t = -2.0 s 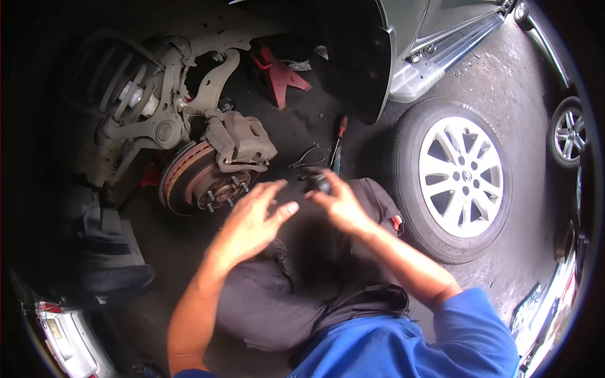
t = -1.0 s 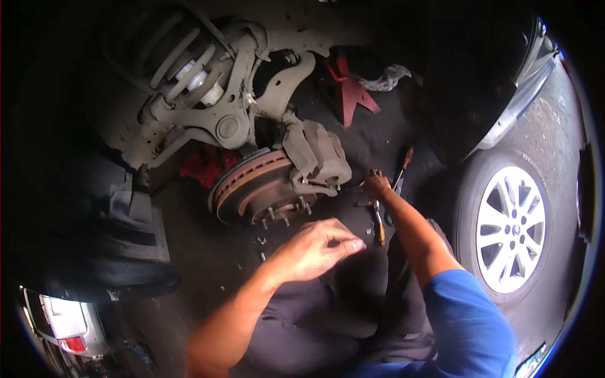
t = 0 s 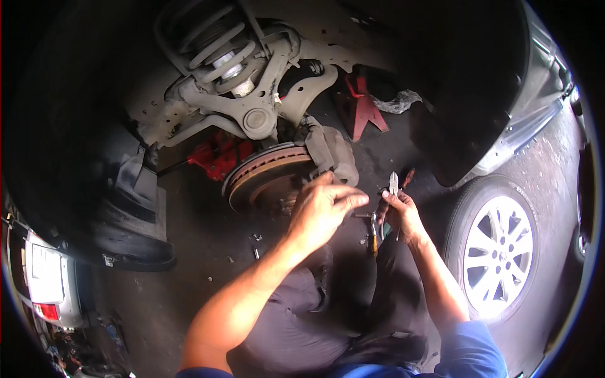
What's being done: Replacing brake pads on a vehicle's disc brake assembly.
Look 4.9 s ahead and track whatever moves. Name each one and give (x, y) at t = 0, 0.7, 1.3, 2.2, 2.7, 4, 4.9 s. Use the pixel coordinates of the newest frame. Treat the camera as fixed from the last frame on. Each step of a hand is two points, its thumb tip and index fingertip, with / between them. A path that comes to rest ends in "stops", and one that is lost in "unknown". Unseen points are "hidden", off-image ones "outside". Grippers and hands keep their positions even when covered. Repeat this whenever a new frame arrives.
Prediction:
roll of black electrical tape: hidden (353, 206) (348, 193) (362, 206) (356, 212) (363, 205) (354, 213)
metal cutting pliers: (390, 196) (394, 224) (390, 221) (397, 197) (385, 207) (391, 211) (399, 198)
left hand: (363, 200)/(357, 194) (365, 169)/(352, 179) (359, 168)/(350, 168) (365, 185)/(364, 178) (372, 189)/(369, 183) (374, 223)/(369, 195) (376, 215)/(363, 209)
right hand: (386, 196)/(383, 198) (354, 223)/(359, 208) (381, 209)/(369, 207) (401, 209)/(398, 186) (396, 215)/(392, 194) (383, 222)/(384, 213) (395, 204)/(405, 206)

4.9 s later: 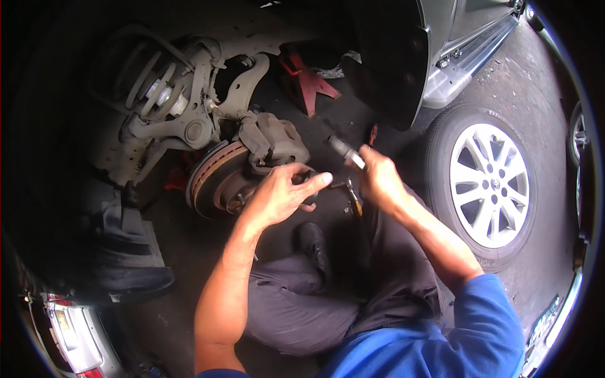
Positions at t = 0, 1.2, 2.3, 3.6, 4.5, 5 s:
roll of black electrical tape: (307, 186) (308, 178) (393, 172) (387, 169) (391, 180) (396, 190)
metal cutting pliers: (353, 157) (386, 169) stops
left hand: (327, 181)/(318, 179) (324, 194)/(312, 168) (383, 168)/(378, 161) (374, 159)/(369, 157) (365, 160)/(375, 147) (382, 178)/(380, 171)
right hand: (353, 164)/(364, 163) (389, 187)/(386, 184) (391, 198)/(391, 175) (386, 195)/(385, 170) (400, 195)/(389, 176) (411, 185)/(386, 180)

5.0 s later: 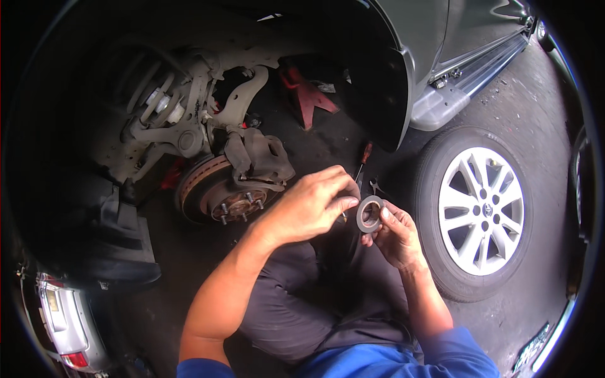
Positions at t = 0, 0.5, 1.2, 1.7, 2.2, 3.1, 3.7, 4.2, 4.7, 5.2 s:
roll of black electrical tape: (370, 215) (359, 205) (342, 199) (410, 206) (422, 204) (297, 140) (246, 134) (252, 123) stops
thin sensor cable with metal bracket: hidden hidden hidden hidden hidden (246, 117) (243, 114) (245, 105) stops
left hand: (353, 202)/(352, 195) (342, 196)/(338, 190) (327, 202)/(330, 188) (249, 106)/(248, 101) (224, 133)/(230, 132) (227, 117)/(231, 114) (231, 114)/(234, 115) (243, 103)/(237, 111) (241, 111)/(243, 110) (237, 109)/(244, 106)
right hand: (385, 210)/(362, 203) (346, 215)/(360, 187) (333, 204)/(331, 194) (414, 197)/(411, 196) (435, 197)/(432, 193) (296, 131)/(294, 132) (251, 136)/(245, 135) (252, 118)/(251, 113) (249, 118)/(247, 115) (255, 114)/(247, 111)

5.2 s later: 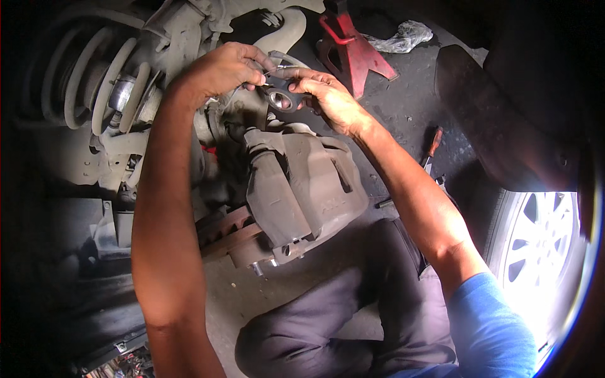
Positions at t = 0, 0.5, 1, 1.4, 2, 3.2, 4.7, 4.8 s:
roll of black electrical tape: (282, 98) (287, 99) (277, 94) (276, 86) (276, 85) (274, 87) stops
right hand: (294, 87)/(277, 80) (291, 78)/(278, 78) (288, 79)/(277, 77) (281, 80)/(272, 78) (282, 76)/(274, 78) (277, 77)/(273, 72) stops

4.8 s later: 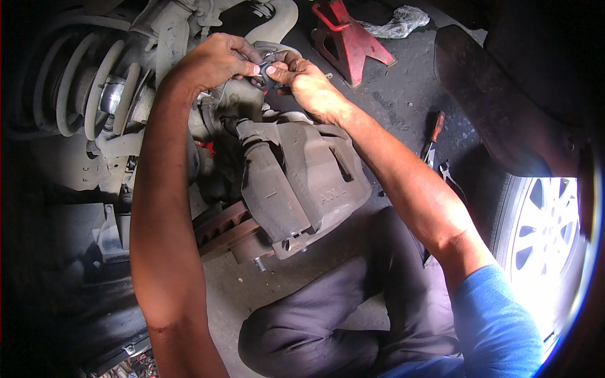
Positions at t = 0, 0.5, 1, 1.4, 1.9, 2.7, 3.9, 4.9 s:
roll of black electrical tape: (265, 77) (262, 78) (263, 76) (265, 76) (282, 73) (279, 62) (279, 65) (274, 67)
right hand: (269, 68)/(266, 67) (271, 69)/(265, 65) (266, 70)/(264, 67) (267, 66)/(265, 67) (290, 44)/(281, 55) (297, 39)/(282, 45) (297, 42)/(281, 48) (294, 43)/(275, 50)

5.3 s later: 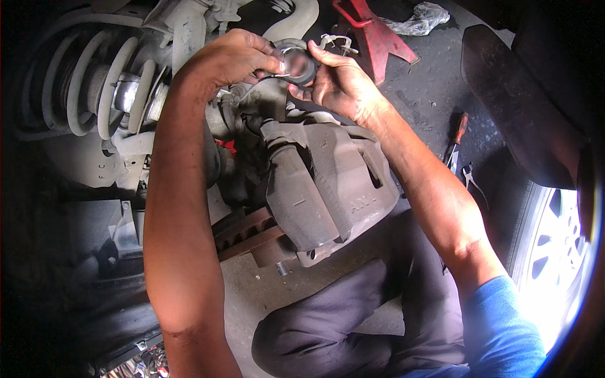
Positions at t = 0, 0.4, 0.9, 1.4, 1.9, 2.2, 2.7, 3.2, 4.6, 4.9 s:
roll of black electrical tape: (297, 65) (298, 64) (298, 64) (300, 64) (304, 87) (292, 85) (307, 67) (302, 72) (301, 88) (295, 96)
thin sensor cable with metal bracket: (285, 52) (285, 51) (285, 50) (285, 51) (285, 55) (284, 55) (285, 47) (296, 48) (285, 62) (281, 63)
left hand: (284, 68)/(275, 62) (282, 61)/(277, 62) (279, 60)/(276, 63) (280, 57)/(277, 60) (285, 58)/(272, 61) (289, 53)/(274, 63) (284, 48)/(282, 57) (301, 58)/(285, 64) (273, 63)/(274, 68) (273, 62)/(273, 65)
right hand: (315, 42)/(297, 48) (316, 41)/(298, 48) (317, 39)/(300, 46) (321, 39)/(305, 45) (310, 66)/(304, 73) (298, 69)/(286, 71) (306, 72)/(305, 49) (305, 82)/(303, 50) (297, 69)/(290, 67) (286, 76)/(283, 76)

